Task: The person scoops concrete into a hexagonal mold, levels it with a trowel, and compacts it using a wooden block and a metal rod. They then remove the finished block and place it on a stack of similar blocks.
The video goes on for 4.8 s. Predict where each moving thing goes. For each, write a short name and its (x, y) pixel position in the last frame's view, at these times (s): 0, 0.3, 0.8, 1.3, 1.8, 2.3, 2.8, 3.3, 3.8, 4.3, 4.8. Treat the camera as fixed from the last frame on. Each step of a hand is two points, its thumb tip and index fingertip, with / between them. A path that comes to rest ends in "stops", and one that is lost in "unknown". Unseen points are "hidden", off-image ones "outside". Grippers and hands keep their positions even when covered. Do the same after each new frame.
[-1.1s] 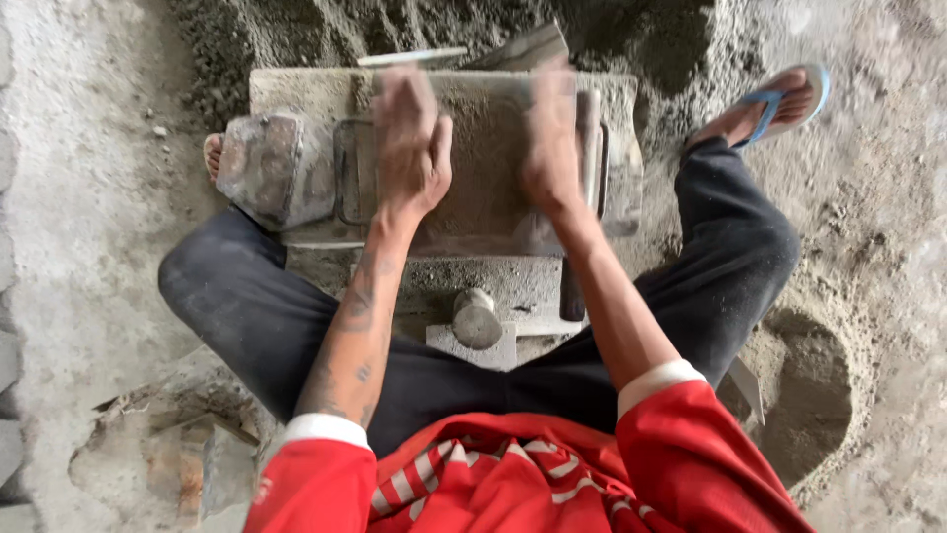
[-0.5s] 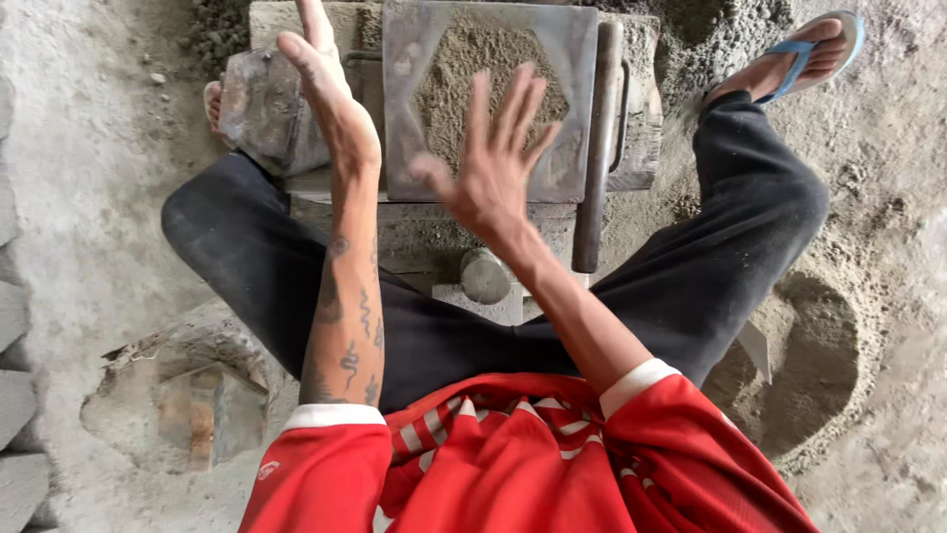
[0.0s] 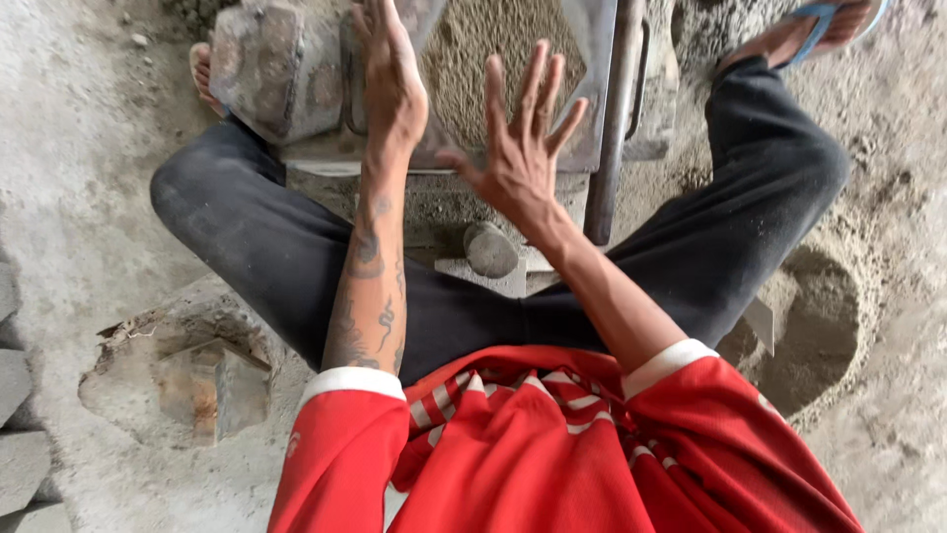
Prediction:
hexagonal tamping block with handle: (275, 71) (275, 71) (275, 71) (275, 71) (275, 71) (275, 71) (253, 68) (199, 22) (459, 26) (501, 59) (500, 69)
left hand: (385, 43)/outside (409, 53)/(398, 3) (412, 50)/(389, 2) (470, 46)/outside outside outside (284, 99)/(240, 85) (231, 73)/(159, 29) (410, 62)/(418, 9) (454, 77)/(476, 37) (478, 95)/(475, 46)
right hand: (441, 158)/(510, 72) (475, 156)/(546, 65) (487, 170)/(562, 62) (541, 75)/(591, 14) (539, 10)/outside outside (285, 38)/(243, 25) (234, 0)/outside (471, 77)/(483, 6) (517, 99)/(538, 43) (516, 104)/(534, 52)

